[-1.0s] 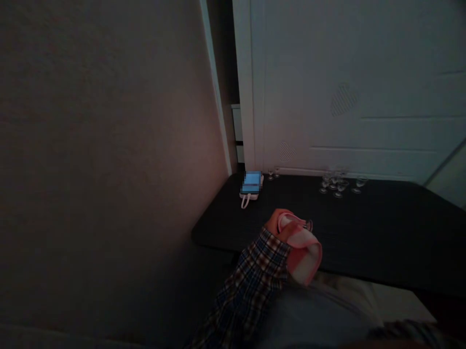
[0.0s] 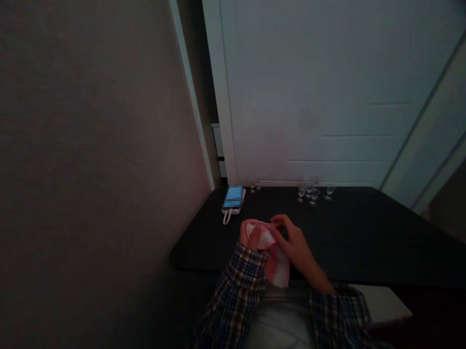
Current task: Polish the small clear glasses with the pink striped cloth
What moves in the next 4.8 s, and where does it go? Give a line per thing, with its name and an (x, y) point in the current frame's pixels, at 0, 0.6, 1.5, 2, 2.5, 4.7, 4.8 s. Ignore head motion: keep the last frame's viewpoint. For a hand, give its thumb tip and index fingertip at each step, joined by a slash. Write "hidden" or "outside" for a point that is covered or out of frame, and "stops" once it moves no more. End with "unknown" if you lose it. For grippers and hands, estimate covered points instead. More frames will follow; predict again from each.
pink and white striped cloth: (271, 251) (276, 255) (277, 255) (279, 256) (279, 257) hidden (277, 257)
small clear stemmed glass: (266, 226) (270, 228) (272, 229) (275, 233) (276, 233) (274, 229) (273, 229)
left hand: (260, 225)/(257, 223) (268, 229)/(265, 225) (270, 230)/(267, 225) (274, 235)/(270, 227) (275, 235)/(270, 229) unknown
right hand: (272, 228)/(271, 224) (277, 228)/(276, 223) (279, 230)/(279, 229) (284, 228)/(284, 231) (285, 227)/(285, 233) (284, 230)/(281, 230) (283, 231)/(281, 230)

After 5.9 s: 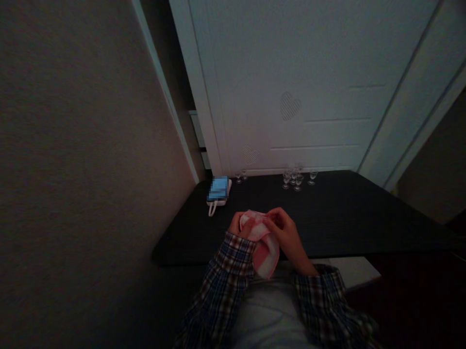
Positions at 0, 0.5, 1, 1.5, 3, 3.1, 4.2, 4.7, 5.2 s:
small clear stemmed glass: (258, 218) (260, 213) (258, 217) (256, 217) (255, 217) (255, 215) (257, 216) (266, 211) (297, 197)
right hand: (264, 220)/(267, 219) (267, 219)/(269, 216) (271, 217)/(267, 223) (265, 220)/(263, 216) (263, 222)/(263, 216) (263, 222)/(263, 217) (260, 222)/(258, 222) (267, 220)/(266, 223) (292, 205)/(291, 209)

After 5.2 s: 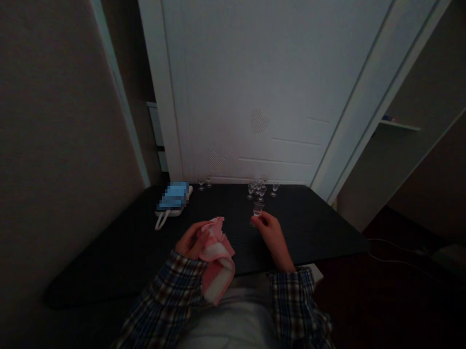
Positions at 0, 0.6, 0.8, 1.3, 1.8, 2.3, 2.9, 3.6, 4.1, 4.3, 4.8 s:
pink and white striped cloth: (216, 259) (217, 259) (217, 259) (217, 259) (217, 259) (217, 258) (217, 259) (217, 259) (199, 251) (195, 249) (195, 250)
small clear stemmed glass: (258, 210) (274, 198) (276, 198) (279, 196) (278, 196) (279, 196) (279, 196) (274, 198) stops
left hand: (209, 229)/(211, 225) (211, 229)/(212, 225) (210, 229)/(212, 225) (211, 229)/(212, 225) (211, 230)/(213, 225) (211, 229)/(212, 225) (211, 230)/(212, 224) (212, 232)/(214, 226) (178, 229)/(183, 222) (166, 235)/(170, 226) (171, 235)/(175, 227)
right hand: (253, 218)/(252, 222) (274, 200)/(273, 201) (276, 199)/(276, 200) (278, 198)/(277, 198) (278, 198)/(278, 199) (277, 199)/(278, 199) (277, 199)/(278, 199) (290, 200)/(296, 196) (213, 196)/(206, 190) (200, 197)/(196, 189) (194, 195)/(192, 189)

